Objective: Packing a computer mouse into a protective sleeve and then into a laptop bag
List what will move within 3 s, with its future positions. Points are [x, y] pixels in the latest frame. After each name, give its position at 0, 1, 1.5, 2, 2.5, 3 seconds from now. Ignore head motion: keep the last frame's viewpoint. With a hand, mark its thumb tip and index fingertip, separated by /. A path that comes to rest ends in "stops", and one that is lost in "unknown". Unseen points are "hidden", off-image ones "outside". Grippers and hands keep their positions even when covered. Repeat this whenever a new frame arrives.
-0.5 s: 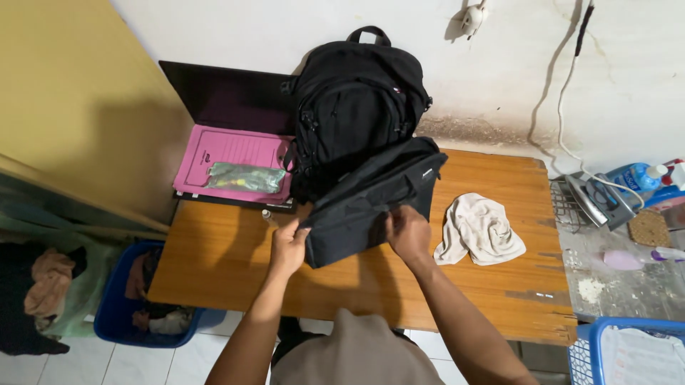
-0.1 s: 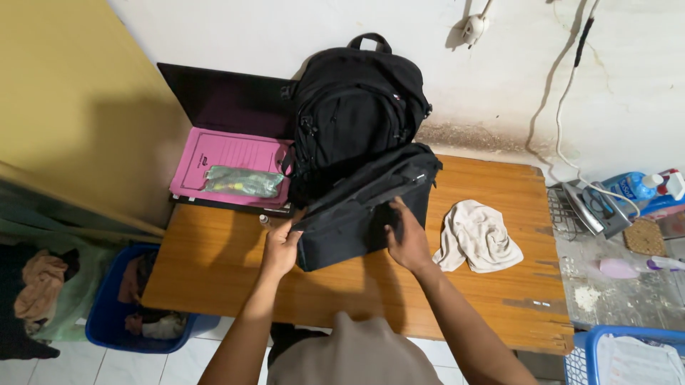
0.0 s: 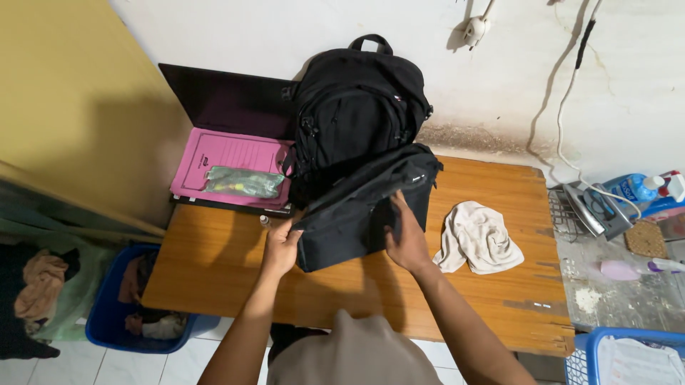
black laptop sleeve: [364, 210] [361, 212] [373, 226] [378, 230] [409, 195] [520, 159]
left hand: [299, 229]/[307, 217] [293, 240]/[298, 224] [317, 234]/[308, 209] [318, 228]/[311, 248] [321, 225]/[313, 205] [325, 219]/[319, 202]
right hand: [387, 230]/[392, 196] [397, 210]/[395, 205] [414, 268]/[415, 263] [414, 234]/[404, 227] [451, 173]/[446, 172] [552, 140]/[535, 131]

